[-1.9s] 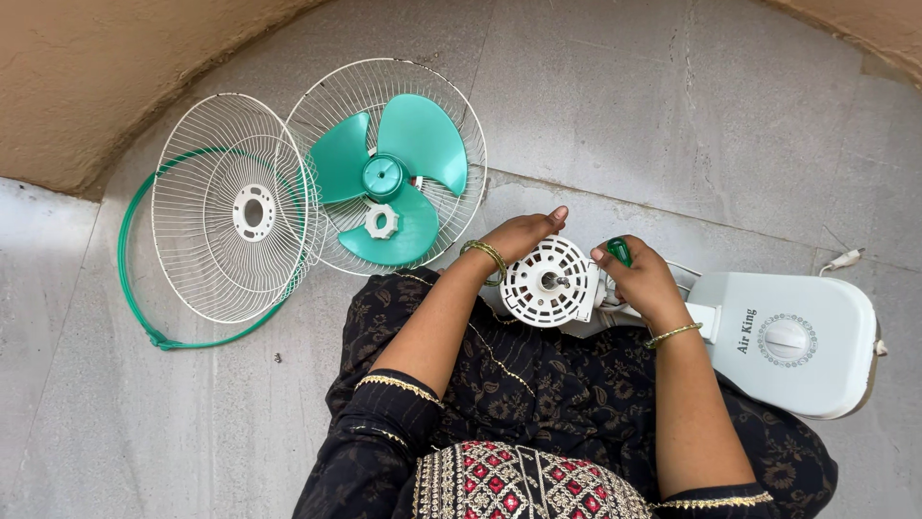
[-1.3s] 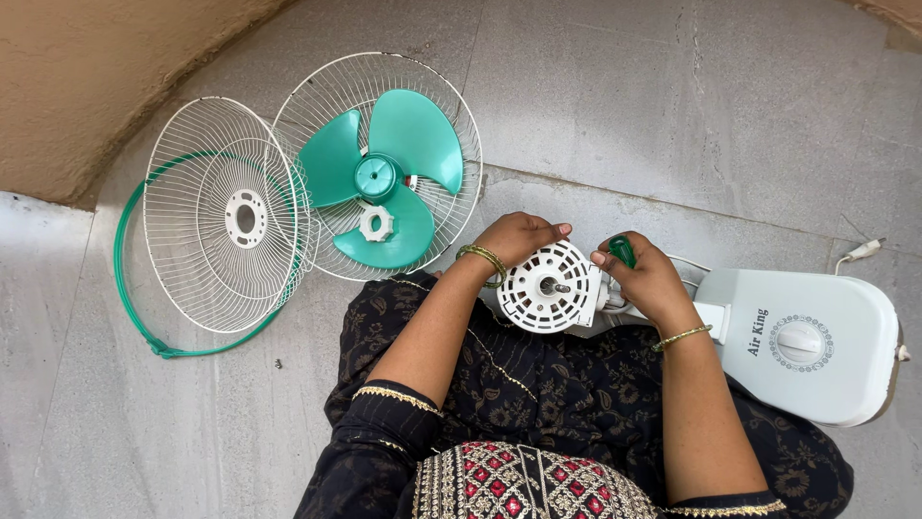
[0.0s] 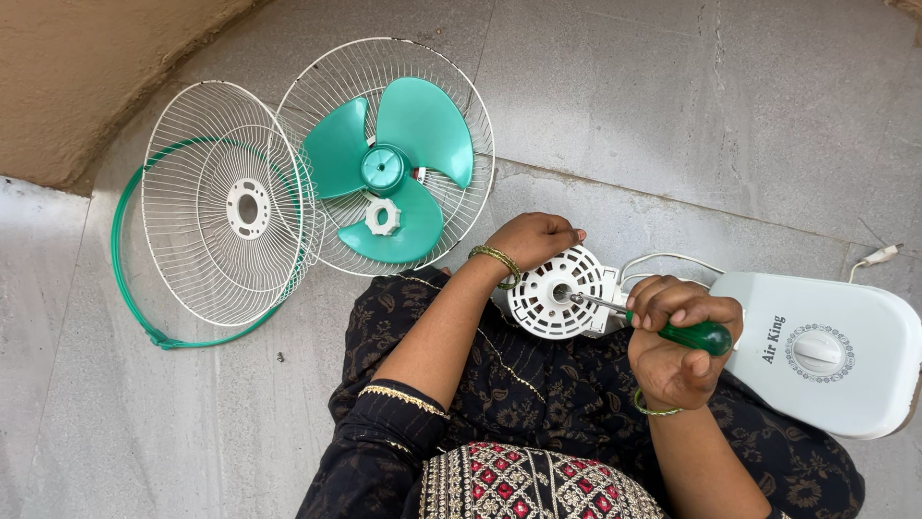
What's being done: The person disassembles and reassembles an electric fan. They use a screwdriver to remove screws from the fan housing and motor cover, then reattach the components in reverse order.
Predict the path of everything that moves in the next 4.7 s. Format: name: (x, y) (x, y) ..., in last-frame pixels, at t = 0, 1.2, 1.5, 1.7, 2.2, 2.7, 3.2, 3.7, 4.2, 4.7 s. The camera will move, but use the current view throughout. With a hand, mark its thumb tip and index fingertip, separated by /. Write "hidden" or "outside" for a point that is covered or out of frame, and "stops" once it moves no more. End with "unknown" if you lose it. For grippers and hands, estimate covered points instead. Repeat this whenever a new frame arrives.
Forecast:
green-handled screwdriver: (660, 324) (643, 316) (632, 314) (631, 312) (671, 302) (697, 269) (687, 268) (694, 293) (690, 287) (746, 295)
white fan body with motor and base: (699, 320) (701, 324) (699, 324) (700, 324) (700, 321) (684, 317) (675, 312) (679, 310) (682, 311) (693, 310)
left hand: (584, 236)/(572, 247) (584, 242)/(577, 249) (584, 241)/(577, 248) (585, 240)/(575, 249) (585, 239)/(577, 250) (581, 221)/(577, 264) (583, 226)/(577, 266) (584, 228)/(577, 265) (586, 230)/(578, 263) (596, 259)/(587, 258)
right hand: (703, 357)/(683, 321) (638, 337)/(635, 309) (615, 328)/(619, 302) (610, 323)/(620, 297) (661, 297)/(687, 277) (714, 281)/(774, 269) (710, 281)/(762, 266) (705, 288)/(750, 277) (689, 283)/(734, 279) (733, 271)/(766, 279)

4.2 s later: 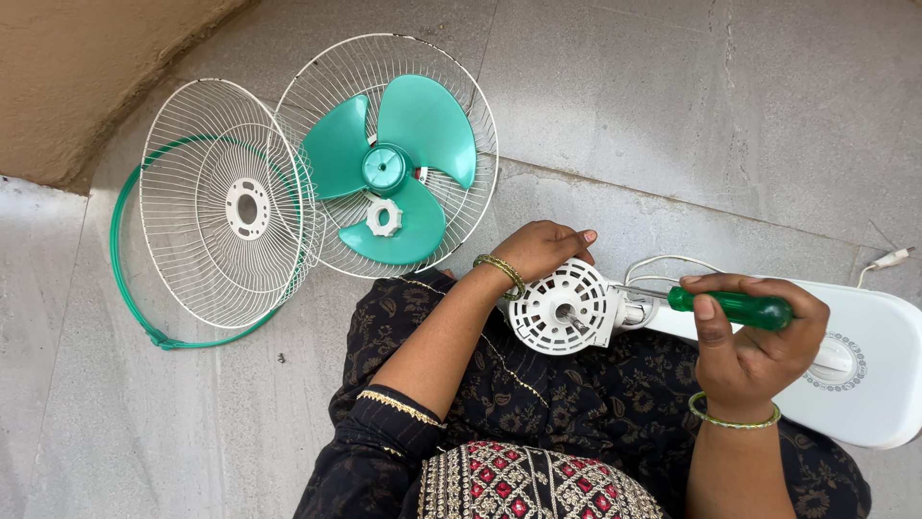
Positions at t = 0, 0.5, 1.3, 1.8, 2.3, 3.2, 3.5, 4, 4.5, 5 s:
green-handled screwdriver: (703, 301) (762, 310) (658, 273) (664, 271) (779, 290) (661, 162) (660, 159) (739, 120) (601, 215) (259, 307)
white fan body with motor and base: (694, 324) (698, 320) (705, 325) (703, 322) (708, 325) (693, 316) (691, 315) (708, 317) (622, 232) (622, 232)
left hand: (594, 237)/(585, 269) (604, 267)/(595, 265) (609, 268)/(590, 266) (607, 249)/(589, 256) (598, 231)/(595, 244) (586, 231)/(583, 248) (590, 236)/(583, 252) (601, 234)/(592, 246) (411, 248)/(417, 227) (328, 312)/(283, 314)
right hand: (703, 298)/(750, 294) (748, 285)/(783, 294) (621, 282)/(632, 291) (626, 275)/(637, 278) (873, 277)/(812, 263) (661, 182)/(664, 150) (643, 168)/(648, 149) (710, 120)/(742, 119) (652, 234)/(638, 220) (270, 307)/(269, 272)

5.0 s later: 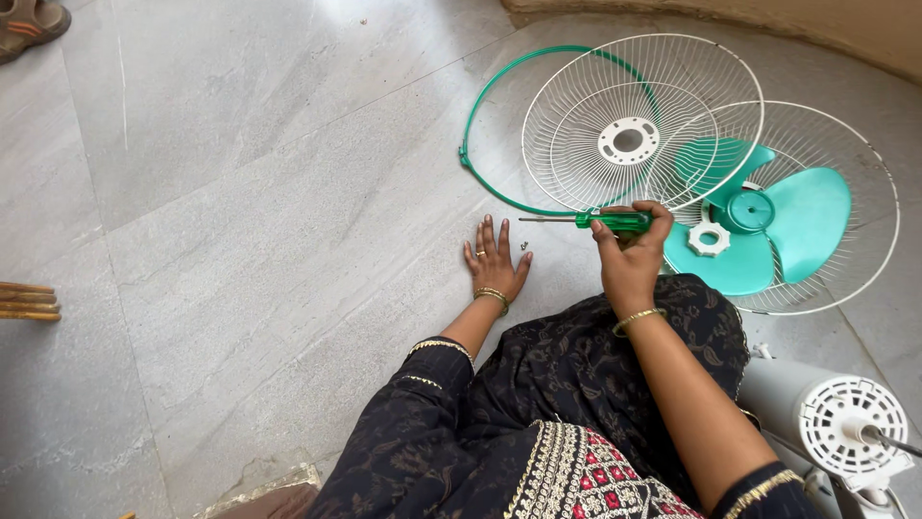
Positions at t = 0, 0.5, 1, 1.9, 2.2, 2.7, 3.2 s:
green-handled screwdriver: (588, 219) (568, 232) (568, 231) (568, 231) (570, 230) (571, 228) (581, 226)
small metal screw: (524, 247) (524, 247) (522, 237) (523, 235) (525, 233) (523, 231) (528, 225)
left hand: (528, 258)/(501, 224) (524, 248)/(497, 220) (524, 249)/(500, 220) (525, 248)/(503, 221) (525, 248)/(503, 221) (525, 253)/(515, 222) (526, 251)/(521, 224)
right hand: (595, 228)/(635, 209) (572, 236)/(595, 219) (573, 236)/(593, 219) (576, 234)/(596, 218) (579, 234)/(600, 219) (580, 233)/(601, 218) (589, 232)/(611, 219)

